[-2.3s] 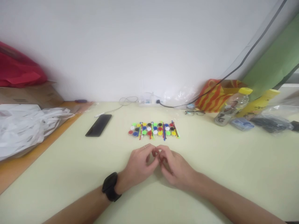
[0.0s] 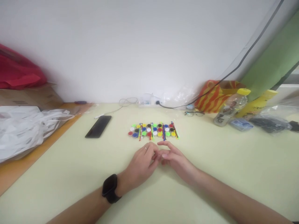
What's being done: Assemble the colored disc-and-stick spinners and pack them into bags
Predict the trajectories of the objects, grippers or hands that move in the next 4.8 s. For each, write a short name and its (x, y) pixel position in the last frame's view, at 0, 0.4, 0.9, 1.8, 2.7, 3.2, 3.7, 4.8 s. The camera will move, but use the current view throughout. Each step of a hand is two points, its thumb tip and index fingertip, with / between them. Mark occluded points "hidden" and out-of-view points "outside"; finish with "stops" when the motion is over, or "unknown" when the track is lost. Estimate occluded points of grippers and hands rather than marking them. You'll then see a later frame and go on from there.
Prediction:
red disc: (171, 126) (171, 126) (171, 126) (171, 126) hidden hidden (160, 156) (161, 156)
left hand: (158, 155)/(155, 160) (157, 155)/(156, 159) (142, 135)/(142, 130) (136, 131)/(135, 123) (136, 130)/(135, 123) (138, 131)/(139, 123) (158, 160)/(160, 149) (160, 159)/(164, 153)
right hand: (162, 155)/(159, 146) (161, 155)/(159, 146) (160, 160)/(157, 152) (174, 136)/(172, 127) (170, 139)/(170, 126) (171, 138)/(171, 124) (169, 183)/(157, 163) (181, 132)/(183, 135)

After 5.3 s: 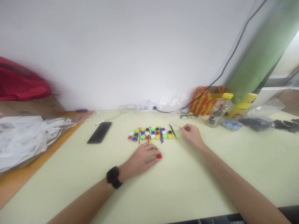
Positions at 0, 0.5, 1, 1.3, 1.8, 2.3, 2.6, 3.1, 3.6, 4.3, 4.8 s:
red arrow stick: (178, 127) (179, 127) (162, 148) (158, 153) (159, 156) stops
left hand: (159, 159)/(162, 157) (151, 147)/(151, 135) (155, 151)/(157, 149) (156, 153)/(160, 155) (157, 158)/(162, 158) (160, 161)/(160, 162) (157, 153)/(158, 149) (151, 145)/(152, 145) stops
right hand: (181, 128)/(183, 132) (178, 128)/(181, 131) (166, 147)/(171, 149) (165, 154)/(166, 153) (163, 156)/(164, 156) (164, 157)/(165, 157) (166, 147)/(167, 147) (176, 134)/(179, 140) (181, 135)/(180, 133) (180, 139)/(179, 133) (181, 139)/(178, 134)

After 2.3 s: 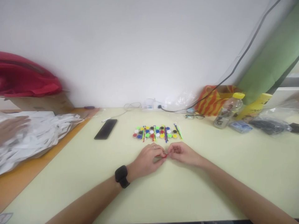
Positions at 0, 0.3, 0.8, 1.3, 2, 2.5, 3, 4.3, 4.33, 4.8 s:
left hand: (164, 160)/(164, 161) (161, 152)/(162, 147) (155, 144)/(156, 143) (155, 144)/(155, 144) stops
right hand: (168, 156)/(169, 156) (171, 146)/(172, 147) (182, 134)/(183, 140) (186, 135)/(184, 133) (184, 138)/(184, 133) (186, 139)/(182, 133) (187, 137)/(184, 133) (184, 134)/(184, 135) (184, 134)/(184, 135) (186, 132)/(182, 132)

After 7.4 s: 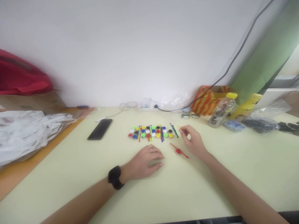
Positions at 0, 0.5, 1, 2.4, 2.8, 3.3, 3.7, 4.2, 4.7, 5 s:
yellow disc: (171, 135) (171, 135) (171, 135) (161, 149) (161, 152) (159, 154) stops
yellow arrow stick: (180, 129) (184, 135) (185, 136) (177, 144) (177, 142) (178, 140) (161, 148) (159, 151) (158, 155) (160, 155)
left hand: (161, 165)/(165, 161) (157, 155)/(158, 157) (157, 155)/(157, 157) (157, 155)/(160, 148) (159, 158)/(162, 151) (159, 157)/(159, 155) (157, 151)/(160, 147) (156, 153)/(158, 155) (159, 157)/(162, 156) (159, 156)/(163, 156)
right hand: (181, 132)/(180, 134) (181, 136)/(179, 136) (182, 137)/(180, 137) (174, 147)/(171, 150) (173, 144)/(173, 146) (172, 141)/(173, 142) (164, 149)/(164, 150) (163, 153)/(164, 155) (163, 154)/(164, 157) (163, 153)/(163, 157)

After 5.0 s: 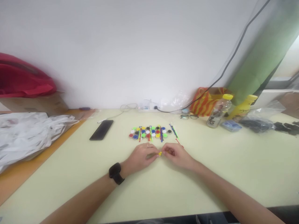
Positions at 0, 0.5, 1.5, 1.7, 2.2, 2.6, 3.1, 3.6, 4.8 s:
yellow disc: (160, 154) (159, 155) (160, 161) (158, 154) stops
yellow arrow stick: (160, 154) (160, 154) (162, 164) (160, 155) (158, 152) stops
left hand: (159, 155)/(163, 155) (160, 160)/(162, 154) (161, 165)/(162, 161) (160, 158)/(159, 155) (159, 155)/(159, 153) (161, 156)/(157, 155) (161, 156)/(157, 151) (153, 143)/(153, 142) (150, 140)/(150, 143)
right hand: (163, 153)/(163, 156) (164, 152)/(163, 153) (163, 163)/(166, 162) (165, 155)/(163, 157) (162, 155)/(158, 154) (161, 156)/(159, 155) (162, 155)/(159, 151) (170, 140)/(177, 153) (180, 136)/(180, 132)

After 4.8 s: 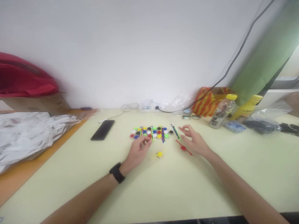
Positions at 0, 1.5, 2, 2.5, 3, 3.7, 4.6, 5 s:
green arrow stick: (176, 131) (176, 131) (176, 131) (187, 127) (189, 128) (184, 130) (175, 147) (184, 144)
left hand: (151, 141)/(151, 143) (151, 141)/(152, 143) (151, 141)/(152, 143) (151, 141)/(152, 144) (152, 141)/(152, 144) (163, 164)/(164, 150) (157, 146)/(156, 139) (155, 149)/(156, 144)
right hand: (182, 137)/(182, 132) (182, 136)/(178, 135) (182, 136)/(180, 137) (184, 130)/(185, 127) (185, 128)/(185, 130) (183, 132)/(180, 130) (177, 150)/(177, 153) (187, 145)/(187, 148)

